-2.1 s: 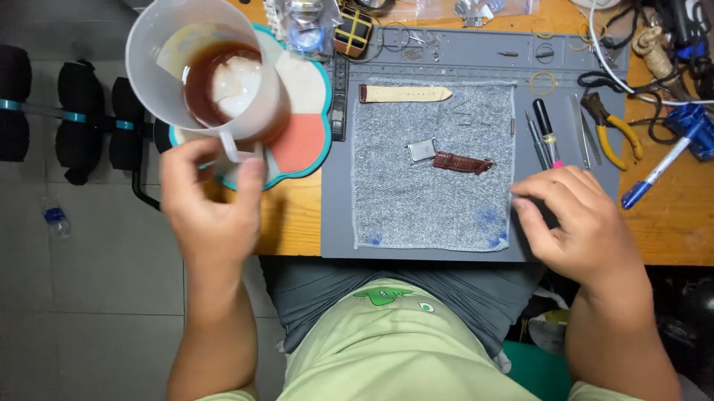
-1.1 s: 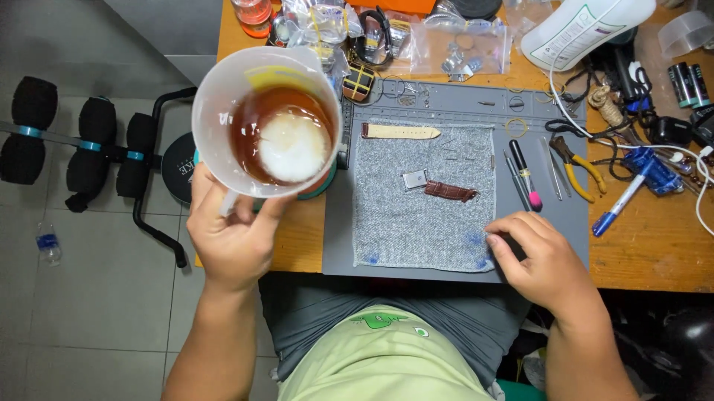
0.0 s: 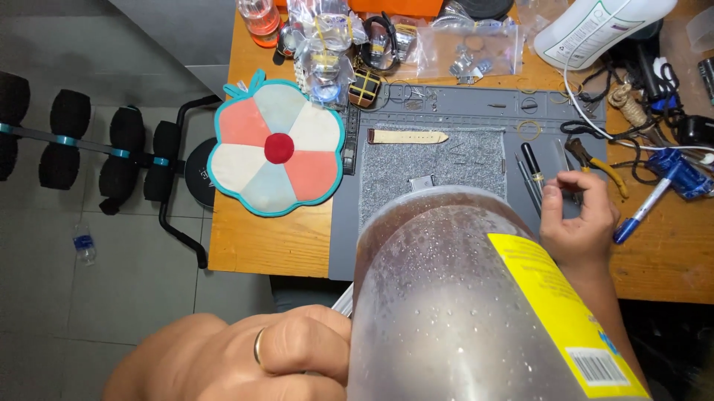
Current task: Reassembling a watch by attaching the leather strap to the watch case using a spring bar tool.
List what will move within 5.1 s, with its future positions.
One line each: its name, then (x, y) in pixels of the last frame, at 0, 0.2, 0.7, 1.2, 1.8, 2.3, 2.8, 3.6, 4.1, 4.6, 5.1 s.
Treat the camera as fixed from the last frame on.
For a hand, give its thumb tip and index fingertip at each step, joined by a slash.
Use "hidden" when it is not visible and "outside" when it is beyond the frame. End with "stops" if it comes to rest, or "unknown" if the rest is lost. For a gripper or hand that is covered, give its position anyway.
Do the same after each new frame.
translucent plastic pitcher of iced tea: (480, 306) (484, 299) (481, 295) (458, 293) (310, 198) (239, 120) (258, 144) stops
brown leather strap half with buckle: (459, 198) (459, 198) (459, 198) (459, 198) (459, 198) (459, 198) (459, 198) (459, 198) (459, 198) (454, 198) (461, 178)
left hand: outside outside/(348, 396) outside outside/(315, 400) (260, 239)/(246, 246) (248, 171)/(208, 203) (258, 203)/(203, 179) (433, 294)/(436, 295) (338, 288)/(338, 304) (405, 311)/(417, 291) (458, 168)/(449, 167)
right hand: (552, 188)/(560, 175) (556, 189)/(567, 173) (564, 187)/(575, 174) (565, 189)/(575, 174) (563, 183)/(572, 172) (561, 178)/(567, 173) (563, 181)/(565, 179) (577, 177)/(577, 181) (522, 207)/(526, 198) (468, 204)/(472, 201) (472, 176)/(468, 171)

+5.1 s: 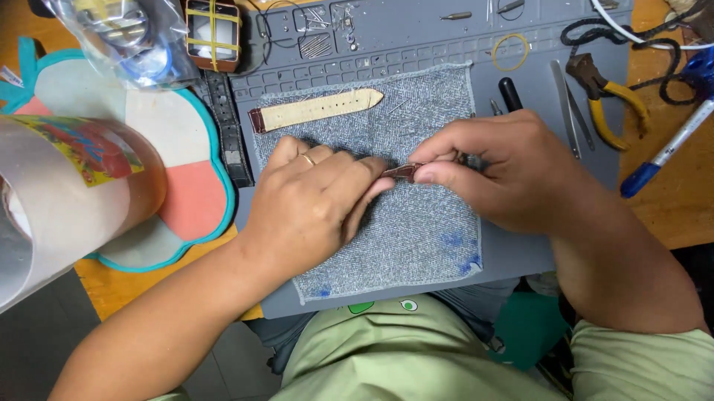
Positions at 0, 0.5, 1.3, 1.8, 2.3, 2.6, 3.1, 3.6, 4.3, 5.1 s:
brown leather strap half with buckle: (404, 172) (395, 157) (393, 164) (395, 172) (396, 173) (376, 188) (369, 179) (374, 180) (388, 154) (401, 154)
left hand: (391, 175)/(379, 168) (368, 174)/(376, 150) (366, 172)/(371, 154) (375, 200)/(365, 137) (372, 192)/(367, 153) (383, 205)/(378, 170) (378, 192)/(373, 161) (381, 191)/(373, 164) (347, 164)/(358, 148) (356, 179)/(357, 141)
right hand: (420, 172)/(414, 162) (429, 155)/(421, 125) (406, 171)/(409, 158) (416, 179)/(411, 169) (403, 189)/(407, 175) (394, 193)/(397, 179) (401, 201)/(404, 159) (409, 187)/(406, 156) (419, 159)/(437, 142) (421, 152)/(417, 131)

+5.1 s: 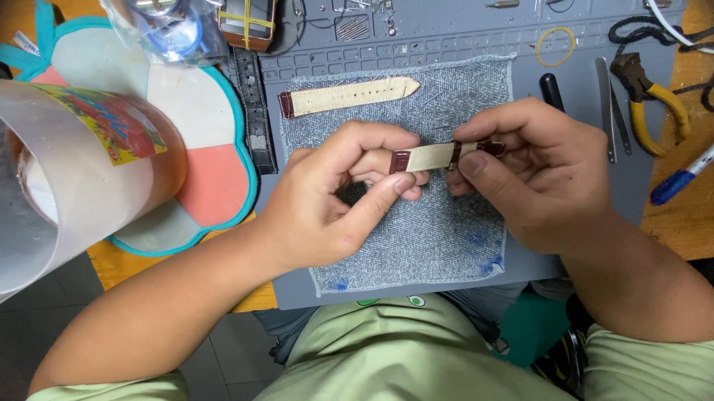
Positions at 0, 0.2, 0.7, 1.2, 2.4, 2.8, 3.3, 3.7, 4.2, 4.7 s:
brown leather strap half with buckle: (443, 156) (448, 155) (466, 143) (482, 140) (496, 151) (491, 131) (465, 165) (449, 174) (436, 190) (433, 192)
rectangular silver watch case: hidden hidden (389, 171) (387, 166) (398, 142) (406, 146) (389, 156) (390, 171) (388, 182) (373, 182)
left hand: (403, 183)/(408, 143) (399, 182)/(416, 145) (392, 189)/(375, 164) (392, 173)/(399, 160) (375, 138)/(414, 123) (392, 162)/(421, 132) (391, 169)/(410, 137) (398, 184)/(417, 159) (410, 198)/(415, 175) (402, 192)/(416, 184)
right hand: (467, 156)/(463, 134) (473, 156)/(460, 133) (491, 132)/(471, 116) (514, 125)/(490, 119) (494, 149)/(522, 142) (493, 144)/(508, 125) (468, 166)/(471, 150) (455, 178)/(454, 166) (426, 214)/(440, 196) (440, 108)/(443, 103)

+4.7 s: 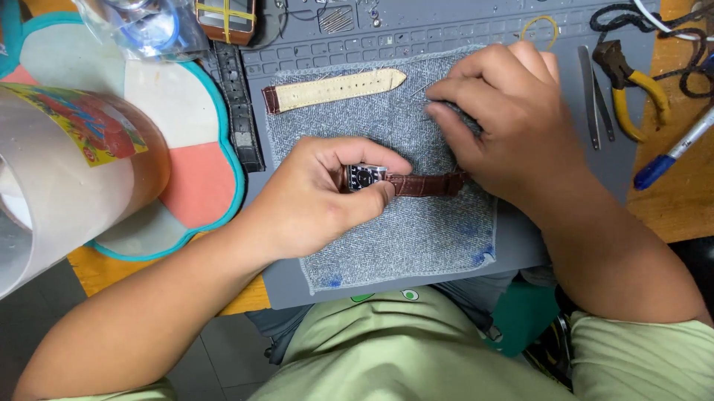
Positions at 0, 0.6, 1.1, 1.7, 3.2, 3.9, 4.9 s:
brown leather strap half with buckle: (426, 185) (431, 168) (429, 185) (417, 182) (422, 171) (448, 174) (466, 169)
rectangular silver watch case: (366, 177) (361, 164) (371, 174) (371, 175) (360, 161) (373, 153) (375, 166)
thin metal spring bar: (425, 99) (482, 81) hidden hidden hidden hidden hidden
left hand: (394, 187)/(409, 177) (392, 172)/(395, 165) (400, 185)/(405, 122) (403, 184)/(406, 132) (402, 168)/(394, 134) (381, 165)/(400, 134) (390, 191)/(401, 142)
right hand: (430, 101)/(433, 95) (493, 74)/(490, 86) (443, 164)/(436, 156) (424, 172)/(415, 160) (403, 180)/(401, 155) (424, 174)/(415, 157) (436, 170)/(433, 152)

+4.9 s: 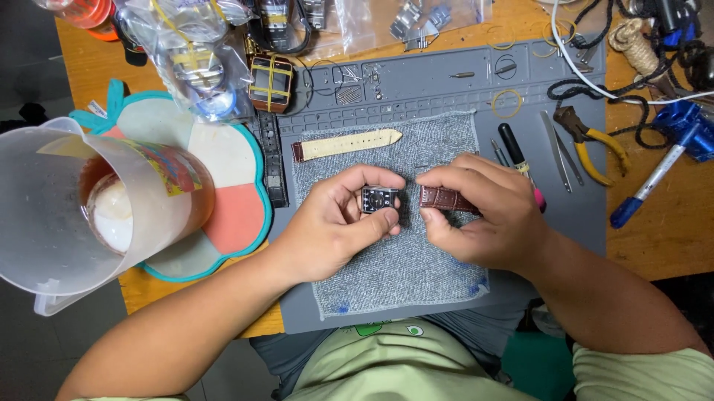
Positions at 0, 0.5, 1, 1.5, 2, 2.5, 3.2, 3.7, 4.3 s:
brown leather strap half with buckle: (446, 199) (442, 196) (452, 186) (440, 202) (433, 214) (430, 212) (431, 209) (428, 210) (424, 212)
rectangular silver watch case: (379, 199) (378, 194) (380, 193) (385, 205) (384, 215) (384, 213) (381, 210) stops
left hand: (391, 219)/(400, 181) (390, 215)/(401, 175) (389, 215)/(400, 172) (395, 222)/(401, 193) (390, 222)/(401, 204) (389, 223)/(400, 202) (390, 225)/(395, 193) (391, 226)/(395, 186) (389, 224)/(394, 184)
right hand: (424, 200)/(421, 186) (420, 194)/(416, 174) (431, 194)/(431, 164) (429, 212)/(426, 184) (426, 221)/(424, 196) (427, 220)/(423, 196) (428, 218)/(425, 193) (425, 215)/(418, 198) (426, 221)/(416, 201)

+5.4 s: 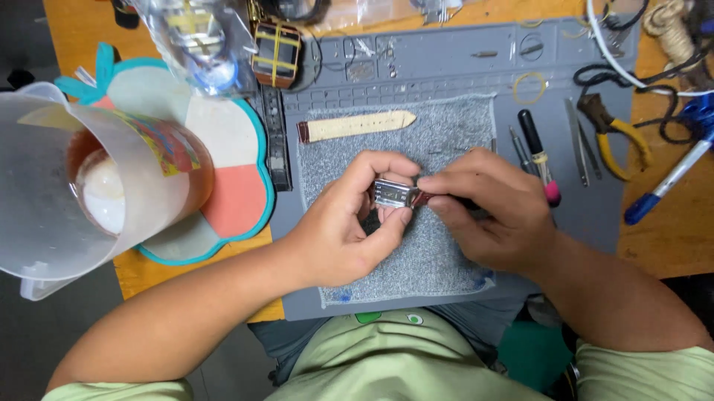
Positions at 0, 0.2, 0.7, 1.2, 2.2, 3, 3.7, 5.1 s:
brown leather strap half with buckle: (427, 198) (453, 193) (457, 192) (452, 191) (442, 187) (438, 190) (438, 188) (441, 202)
rectangular silver watch case: (393, 194) (395, 184) (398, 177) (396, 176) (394, 172) (389, 177) (387, 174) (386, 181)
left hand: (408, 211)/(413, 172) (409, 204)/(407, 172) (406, 196)/(413, 154) (402, 196)/(408, 145) (404, 188)/(404, 156) (401, 187)/(398, 166) (400, 184)/(402, 164) (403, 193)/(396, 172)
right hand: (436, 199)/(428, 182) (433, 190)/(425, 174) (434, 184)/(431, 171) (432, 182)/(431, 174) (425, 182)/(426, 170) (418, 182)/(420, 179) (414, 181)/(417, 176) (607, 105)/(614, 89)

